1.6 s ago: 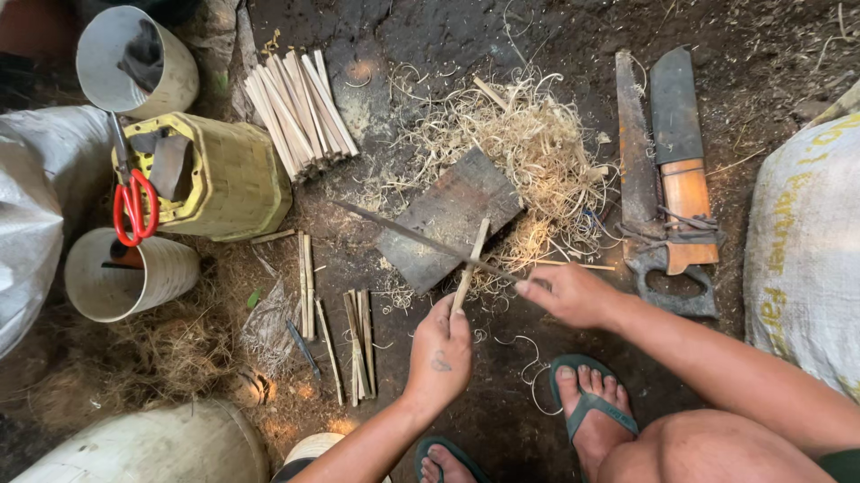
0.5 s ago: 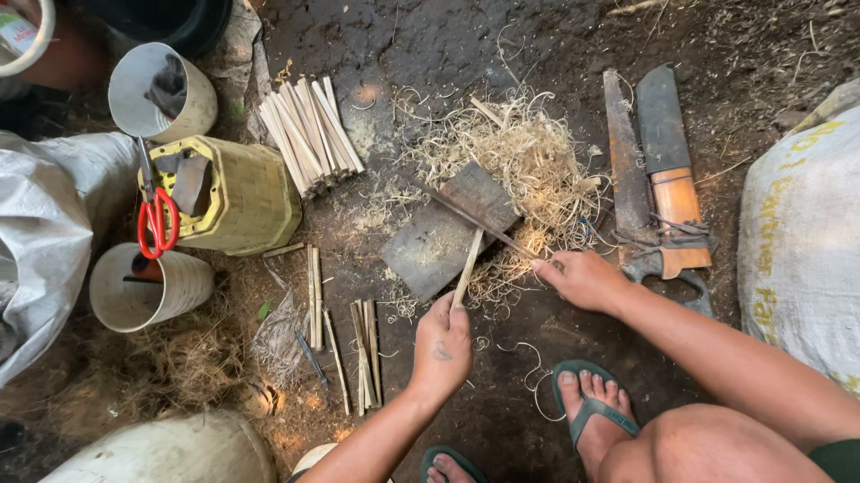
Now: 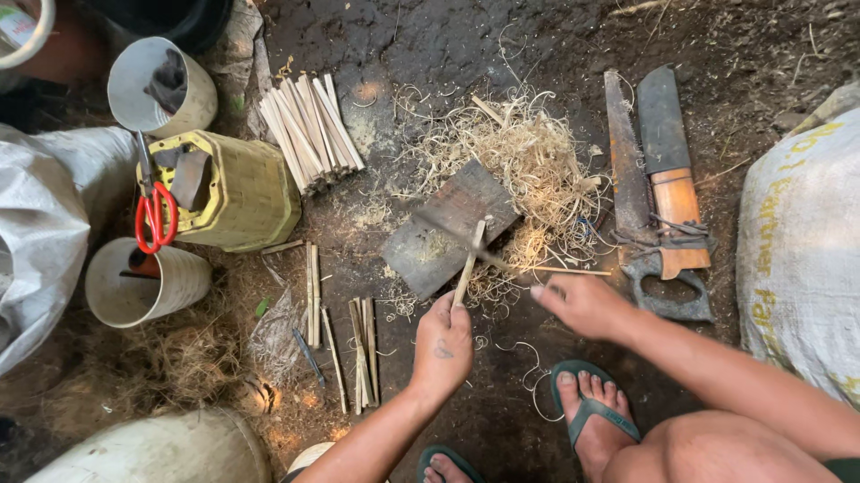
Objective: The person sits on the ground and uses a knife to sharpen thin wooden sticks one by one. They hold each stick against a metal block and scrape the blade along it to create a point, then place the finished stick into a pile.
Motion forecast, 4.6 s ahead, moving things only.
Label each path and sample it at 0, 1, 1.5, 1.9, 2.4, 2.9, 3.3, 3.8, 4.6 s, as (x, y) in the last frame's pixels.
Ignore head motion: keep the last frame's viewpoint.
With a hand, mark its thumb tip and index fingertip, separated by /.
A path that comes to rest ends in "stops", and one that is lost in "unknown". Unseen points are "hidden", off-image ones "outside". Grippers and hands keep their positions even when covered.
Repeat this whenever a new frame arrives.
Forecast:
long machete knife: (486, 256) (491, 208) (474, 233) (474, 233) (474, 233) (470, 240) (470, 232) (501, 184) (449, 244)
thin wooden stick: (469, 266) (461, 267) (499, 322) (362, 373) (383, 343) stops
thin wooden stick: (309, 291) (309, 291) (309, 291) (309, 291) (309, 291) (319, 295) (319, 291) (452, 236) (462, 247)
left hand: (459, 302)/(465, 290) (426, 332)/(448, 348) (466, 378)/(473, 380) (352, 401)/(350, 402) (335, 374)/(328, 373) (306, 346)/(293, 347) (308, 337)/(290, 334) (433, 289)/(439, 281) (453, 284)/(461, 280)
right hand: (540, 280)/(555, 290) (525, 258)/(534, 244) (528, 269)/(520, 273) (559, 227)/(553, 228) (579, 247)/(585, 240) (550, 283)/(576, 260) (554, 286)/(570, 254) (544, 269)/(541, 266) (512, 269)/(532, 279)

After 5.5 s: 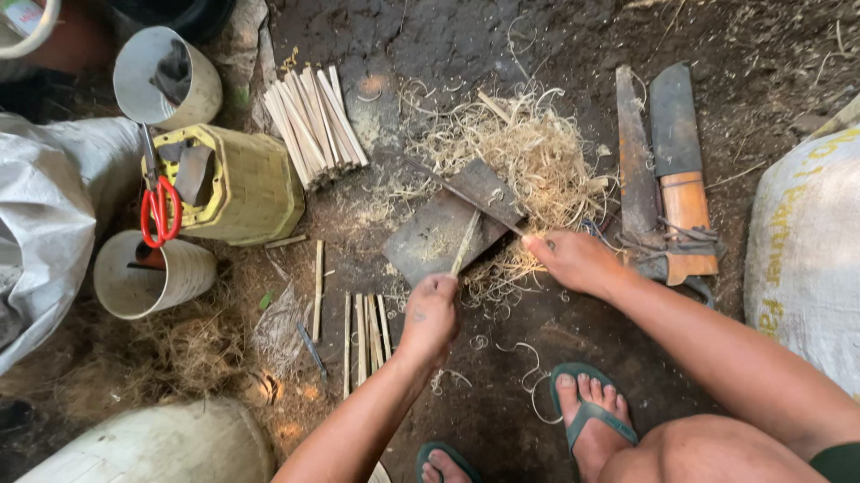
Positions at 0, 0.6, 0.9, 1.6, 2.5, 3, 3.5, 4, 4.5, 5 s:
long machete knife: (484, 209) (455, 230) (482, 212) (488, 231) (476, 261) (481, 239) (493, 232) (494, 240) (499, 228) (497, 223)
left hand: (450, 285)/(459, 287) (450, 281)/(467, 267) (451, 282)/(464, 277) (451, 288)/(466, 277) (450, 285)/(471, 273) (451, 289)/(468, 290) (447, 279)/(471, 278) (458, 284)/(472, 295) stops
right hand: (528, 239)/(550, 255) (518, 264)/(544, 272) (530, 242)/(558, 252) (533, 265)/(556, 279) (536, 283)/(550, 292) (543, 291)/(558, 299) (542, 277)/(561, 288) (547, 282)/(561, 288) (547, 267)/(569, 275) (548, 264)/(570, 273)

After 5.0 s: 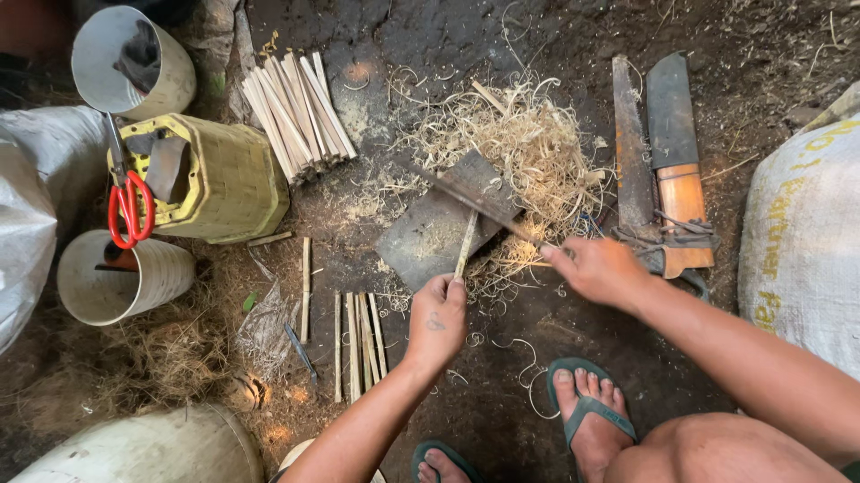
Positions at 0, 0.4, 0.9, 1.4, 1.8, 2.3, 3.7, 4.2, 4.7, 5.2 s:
long machete knife: (490, 213) (490, 213) (481, 204) (480, 225) (480, 225) (480, 225) (428, 223) (444, 216) (422, 241) (464, 246)
thin wooden stick: (466, 246) (466, 246) (462, 247) (482, 277) (498, 289) (451, 267) (458, 238) (468, 243) stops
left hand: (457, 281)/(465, 286) (458, 281)/(467, 288) (448, 305)/(451, 303) (468, 330)/(458, 319) (487, 328)/(489, 326) (417, 265)/(425, 256) (429, 264)/(433, 256) (452, 282)/(451, 267) (443, 285)/(442, 270) (437, 284)/(441, 271)
right hand: (544, 253)/(566, 262) (539, 258)/(558, 268) (544, 238)/(571, 236) (521, 226)/(504, 223) (518, 213)/(504, 224) (497, 283)/(492, 279) (504, 286)/(507, 299) (512, 276)/(526, 289) (512, 283)/(522, 290) (516, 284)/(529, 284)

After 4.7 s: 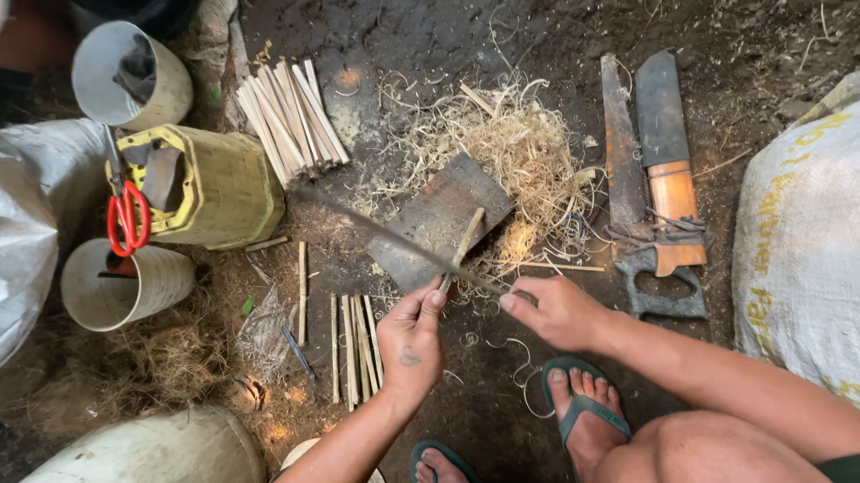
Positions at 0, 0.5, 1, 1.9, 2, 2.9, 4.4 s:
long machete knife: (419, 251) (460, 256) (477, 238) (404, 229) (434, 223) (463, 230) (467, 247)
right hand: (508, 292)/(518, 299) (512, 293)/(525, 294) (522, 292)/(530, 299) (492, 275)/(502, 282) (494, 263)/(506, 272) (512, 267)/(525, 277) (537, 284)/(556, 297)

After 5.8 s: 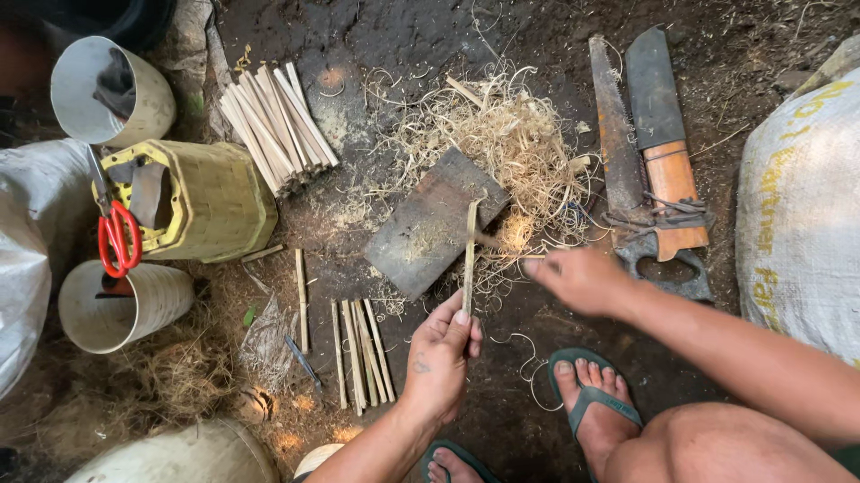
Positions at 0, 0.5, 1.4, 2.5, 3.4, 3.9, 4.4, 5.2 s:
long machete knife: (470, 236) (433, 284) (462, 251) (456, 243) (480, 217) (459, 260) (448, 234) (438, 247)
thin wooden stick: (469, 258) (460, 255) (450, 267) (447, 265) (462, 269) stops
left hand: (465, 315)/(469, 290) (457, 322)/(465, 301) (441, 320)/(455, 299) (433, 313)/(442, 295) (459, 320)/(457, 294) (467, 322)/(470, 305) (474, 320)/(476, 301) (466, 321)/(479, 312)
right hand: (527, 272)/(543, 280) (517, 307)/(546, 300) (517, 287)/(541, 296) (530, 274)/(549, 281) (542, 257)/(567, 269) (535, 300)/(553, 305) (523, 270)/(547, 271) (513, 285)/(542, 289)

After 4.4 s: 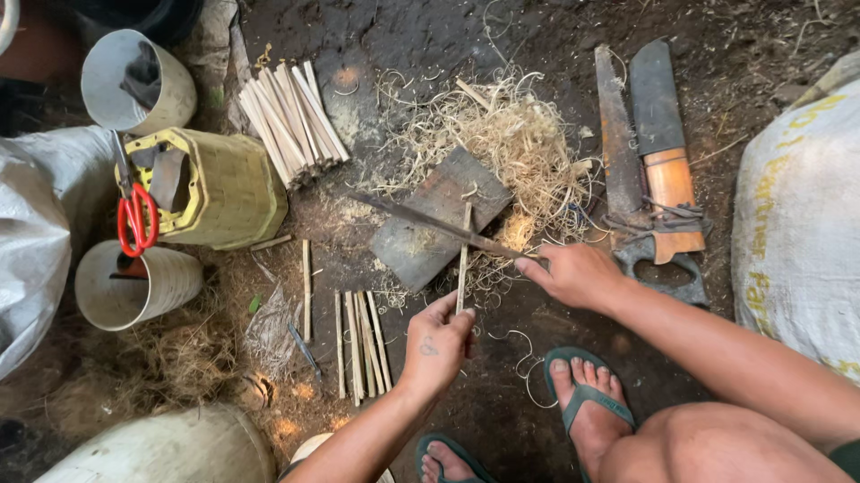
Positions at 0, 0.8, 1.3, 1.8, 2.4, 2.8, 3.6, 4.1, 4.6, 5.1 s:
long machete knife: (450, 229) (439, 241) (445, 228) (454, 223) (471, 207) (418, 268) (435, 247) (440, 229) (426, 255) (461, 211)
left hand: (471, 310)/(473, 293) (463, 311)/(477, 304) (462, 312)/(475, 302) (457, 309)/(468, 296) (457, 291)/(470, 292) stops
right hand: (521, 266)/(544, 270) (510, 280)/(538, 286) (509, 272)/(538, 280) (511, 258)/(540, 265) (524, 244)/(550, 258) (495, 291)/(512, 293) (500, 276)/(520, 279) (508, 276)/(532, 283) (509, 279)/(529, 283) (514, 257)/(542, 270)

